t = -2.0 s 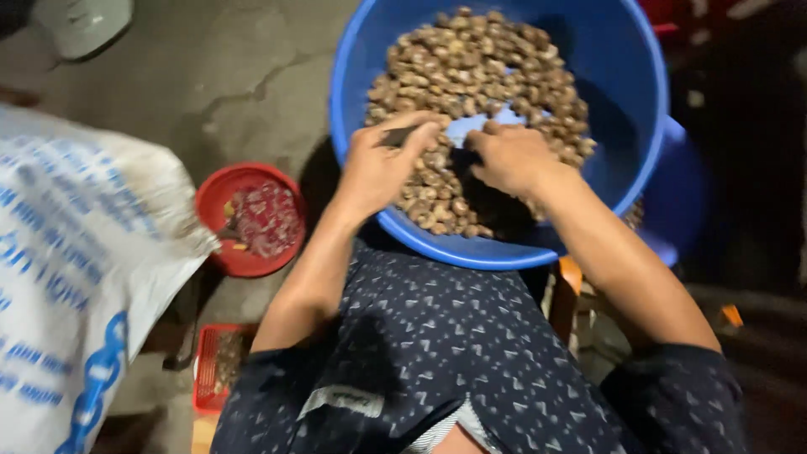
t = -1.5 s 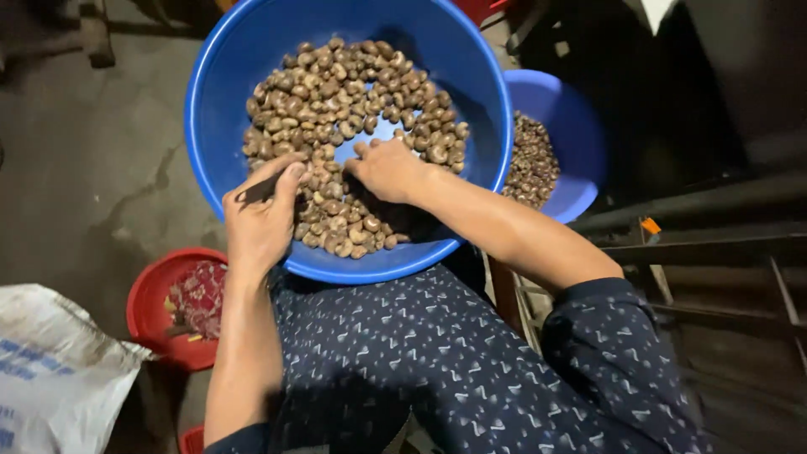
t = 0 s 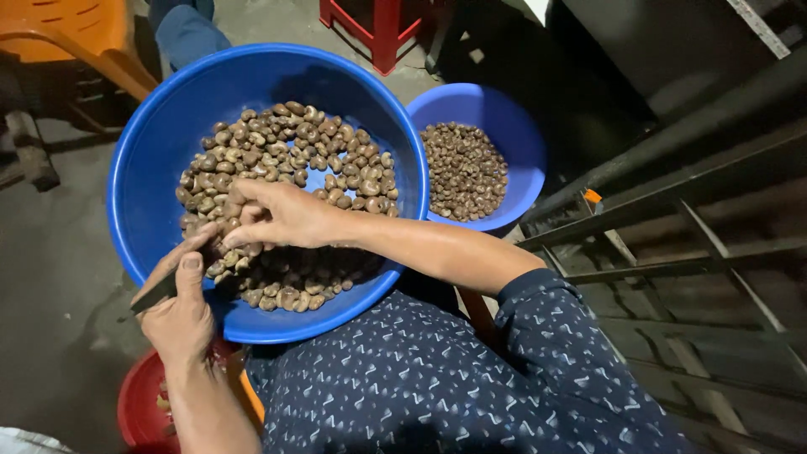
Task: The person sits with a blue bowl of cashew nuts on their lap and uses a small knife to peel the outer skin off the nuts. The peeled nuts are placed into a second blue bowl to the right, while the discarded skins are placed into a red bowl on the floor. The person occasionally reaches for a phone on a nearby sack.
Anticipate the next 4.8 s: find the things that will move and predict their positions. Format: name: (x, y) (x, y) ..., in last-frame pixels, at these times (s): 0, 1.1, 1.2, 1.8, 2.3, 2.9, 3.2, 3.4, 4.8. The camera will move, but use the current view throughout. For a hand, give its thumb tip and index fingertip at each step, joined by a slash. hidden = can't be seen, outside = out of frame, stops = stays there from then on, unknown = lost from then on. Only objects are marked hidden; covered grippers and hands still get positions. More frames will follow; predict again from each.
small dark knife: (161, 289) (161, 289) (159, 288) (157, 290) (165, 289) (175, 291) (173, 289) (180, 286) (155, 293)
left hand: (193, 249)/(206, 238) (204, 249)/(212, 239) (201, 249)/(209, 238) (187, 252)/(195, 237) (207, 247)/(209, 235) (214, 252)/(218, 240) (206, 250)/(213, 236) (212, 251)/(219, 238) (177, 250)/(181, 227)
right hand: (228, 245)/(239, 225) (228, 252)/(231, 221) (229, 255)/(232, 222) (231, 245)/(237, 222) (236, 248)/(239, 236) (330, 200)/(327, 186) (330, 243)/(325, 247) (350, 253)/(337, 237) (218, 234)/(212, 209)

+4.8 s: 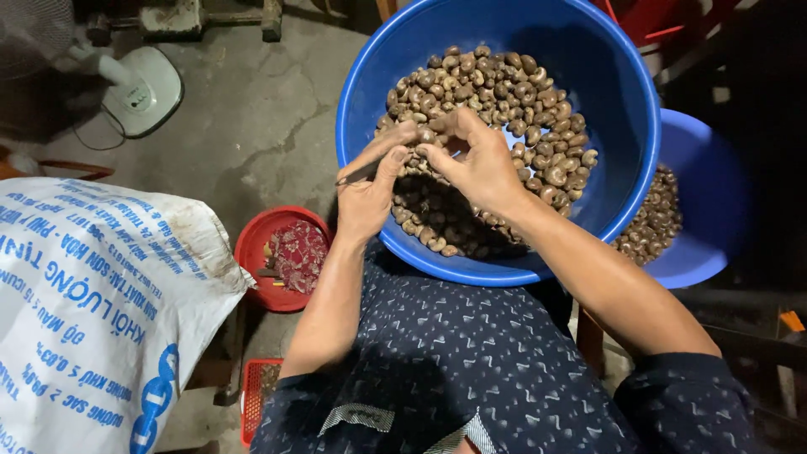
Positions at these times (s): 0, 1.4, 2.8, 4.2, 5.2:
right hand: (423, 148)/(431, 123) (424, 151)/(421, 120) (444, 131)/(439, 126) (457, 172)/(437, 160) (427, 148)/(423, 121)

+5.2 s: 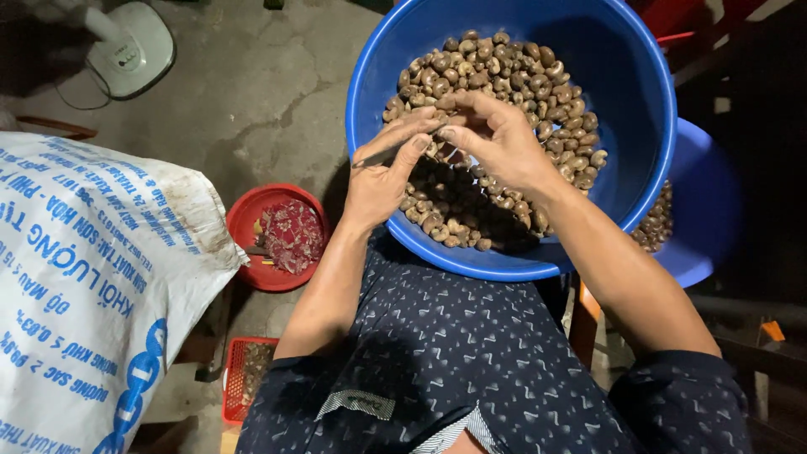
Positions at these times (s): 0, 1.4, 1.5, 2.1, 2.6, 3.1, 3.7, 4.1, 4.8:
cashew nut: hidden hidden hidden hidden hidden hidden (470, 119) (445, 127) (450, 130)
left hand: (428, 136)/(437, 121) (418, 134)/(429, 121) (417, 136)/(427, 121) (410, 141)/(423, 130) (414, 133)/(431, 129) (414, 137)/(426, 130) (429, 135)/(438, 126) (426, 136)/(436, 122) (434, 143)/(444, 132)
right hand: (444, 134)/(442, 105) (471, 106)/(463, 99) (523, 73)/(519, 62) (713, 95)/(747, 71) (422, 75)/(440, 42) (428, 167)/(427, 139) (476, 126)/(477, 112) (450, 134)/(438, 106) (450, 140)/(448, 99)

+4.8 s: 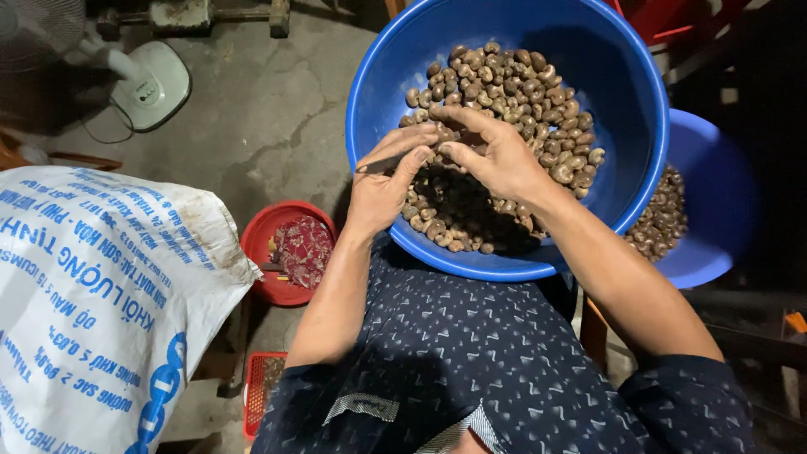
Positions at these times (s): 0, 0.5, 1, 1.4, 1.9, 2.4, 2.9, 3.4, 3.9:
right hand: (443, 144)/(439, 106) (440, 152)/(438, 116) (443, 150)/(438, 115) (446, 151)/(430, 127) (463, 137)/(447, 119) (721, 82)/(711, 77) (504, 129)/(504, 112) (486, 138)/(480, 116) (478, 146)/(470, 132)

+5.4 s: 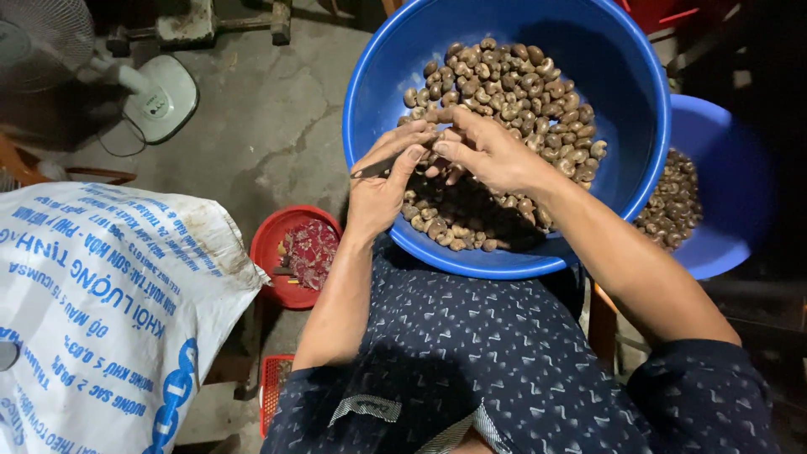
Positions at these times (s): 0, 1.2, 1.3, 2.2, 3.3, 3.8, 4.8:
small dark knife: (378, 166) (367, 163) (370, 166) (370, 166) (374, 166) (373, 168) (348, 181)
cashew nut: (443, 134) (429, 143) (434, 131) (437, 134) (442, 139) (452, 130) hidden
left hand: (419, 146)/(427, 135) (406, 142)/(416, 132) (415, 147)/(425, 135) (413, 145)/(422, 132) (416, 147)/(424, 133) (412, 147)/(421, 138) (355, 176)/(395, 149)
right hand: (441, 145)/(422, 119) (432, 161)/(425, 126) (439, 149)/(430, 118) (447, 145)/(432, 126) (441, 152)/(436, 120) (449, 140)/(459, 127) unknown

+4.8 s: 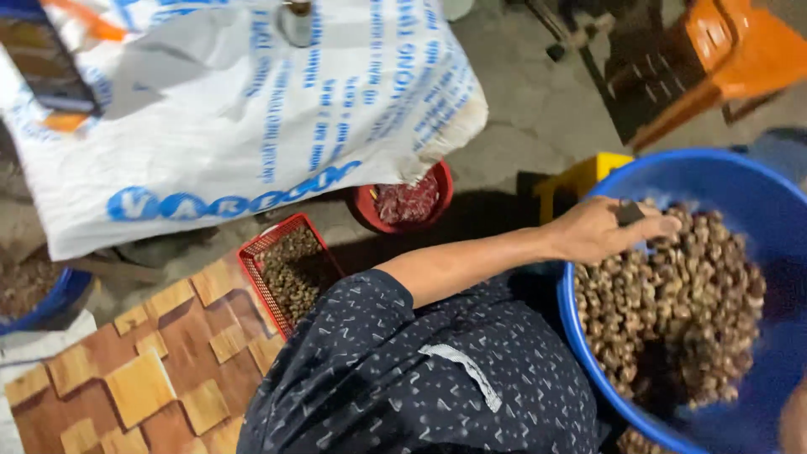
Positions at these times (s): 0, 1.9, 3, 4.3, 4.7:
small dark knife: (629, 213) (683, 227) (668, 232) (661, 237) (667, 240)
black smartphone: (48, 61) hidden (74, 52) (127, 49) (127, 56)

